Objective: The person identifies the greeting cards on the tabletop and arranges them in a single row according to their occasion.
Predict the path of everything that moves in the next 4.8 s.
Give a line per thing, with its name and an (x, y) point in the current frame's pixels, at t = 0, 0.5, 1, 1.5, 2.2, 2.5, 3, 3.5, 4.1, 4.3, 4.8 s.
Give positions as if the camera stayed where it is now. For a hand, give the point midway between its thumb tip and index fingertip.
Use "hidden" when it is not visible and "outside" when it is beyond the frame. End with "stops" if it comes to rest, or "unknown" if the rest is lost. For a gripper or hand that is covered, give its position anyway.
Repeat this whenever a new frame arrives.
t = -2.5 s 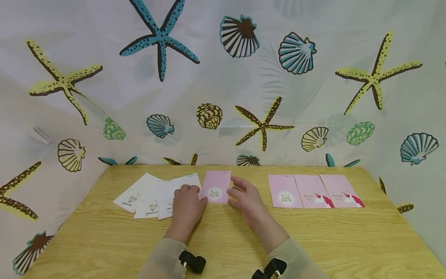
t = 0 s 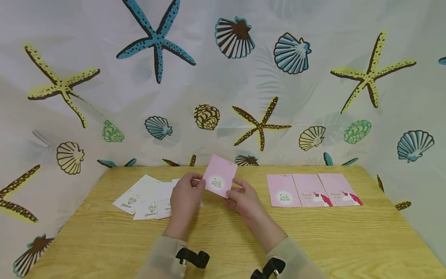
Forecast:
pink card with white circle: (220, 176) (226, 174) (241, 174) (251, 178) (254, 186) (254, 188) stops
left hand: (194, 175) (201, 176) (215, 179) (227, 183) (230, 189) (229, 190) (229, 192) (230, 192) (230, 193) (230, 193) (228, 189)
right hand: (217, 180) (225, 177) (239, 177) (250, 180) (253, 186) (252, 189) (251, 191) (248, 192) (248, 192) (248, 193) (250, 187)

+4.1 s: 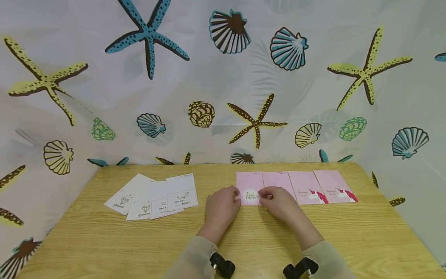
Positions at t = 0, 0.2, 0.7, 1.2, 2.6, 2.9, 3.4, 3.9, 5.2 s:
left hand: (226, 192) (225, 192) (224, 188) (208, 185) (162, 191) stops
right hand: (244, 190) (244, 191) (246, 185) (242, 180) (190, 183) (188, 184) (187, 186) (185, 185) (181, 189)

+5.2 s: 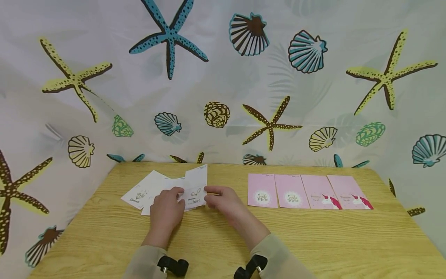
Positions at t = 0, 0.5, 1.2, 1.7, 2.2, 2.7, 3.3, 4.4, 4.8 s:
white card with heart lettering: (196, 187) (199, 182) (223, 176) (230, 179) (232, 182) (233, 186) stops
left hand: (176, 190) (177, 183) (200, 174) (206, 177) (208, 179) (210, 182) (211, 186) stops
right hand: (194, 188) (200, 183) (224, 181) (229, 183) (232, 185) (232, 186) (230, 188) (226, 191) (226, 190)

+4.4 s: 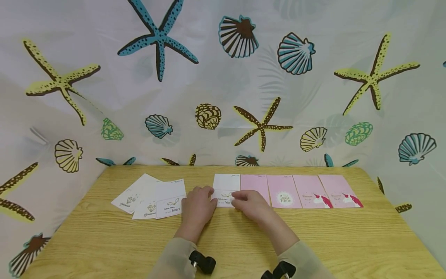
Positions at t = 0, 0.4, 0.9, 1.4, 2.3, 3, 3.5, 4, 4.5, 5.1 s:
white card with heart lettering: (170, 198) (170, 198) (170, 198) (170, 198) (164, 198) (159, 199) (160, 197) (161, 197) (161, 197) (163, 188)
left hand: (204, 190) (204, 189) (193, 185) (165, 185) (145, 195) (146, 193) (150, 197) (150, 197) (151, 198) (149, 192)
right hand: (219, 193) (219, 192) (220, 185) (205, 184) (174, 191) (172, 192) (173, 187) (173, 188) (169, 195) (172, 192)

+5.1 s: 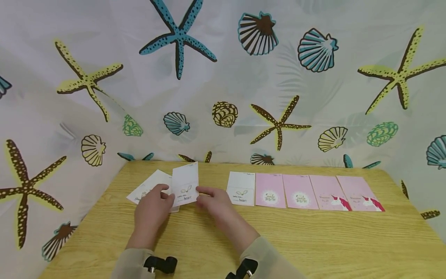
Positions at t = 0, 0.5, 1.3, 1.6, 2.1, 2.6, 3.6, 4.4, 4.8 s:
white card with heart lettering: (185, 184) (198, 174) (212, 180) (211, 182) (211, 185) stops
left hand: (165, 187) (178, 175) (190, 178) (189, 179) (190, 182) (191, 183) (198, 186) (197, 184) (185, 180)
right hand: (188, 188) (200, 180) (211, 184) stops

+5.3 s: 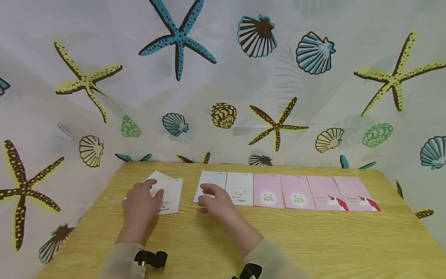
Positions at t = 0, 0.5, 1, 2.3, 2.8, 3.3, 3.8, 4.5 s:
white card with diamond drawing: (168, 195) (161, 196) (160, 194) (160, 194) (162, 185) (176, 177) (183, 179) (179, 183)
left hand: (155, 182) (149, 189) (146, 192) (147, 192) (148, 186) (160, 176) (166, 178) (164, 181)
right hand: (190, 186) (173, 190) (167, 192) (163, 197) (165, 195) (178, 187) (185, 188) (183, 188)

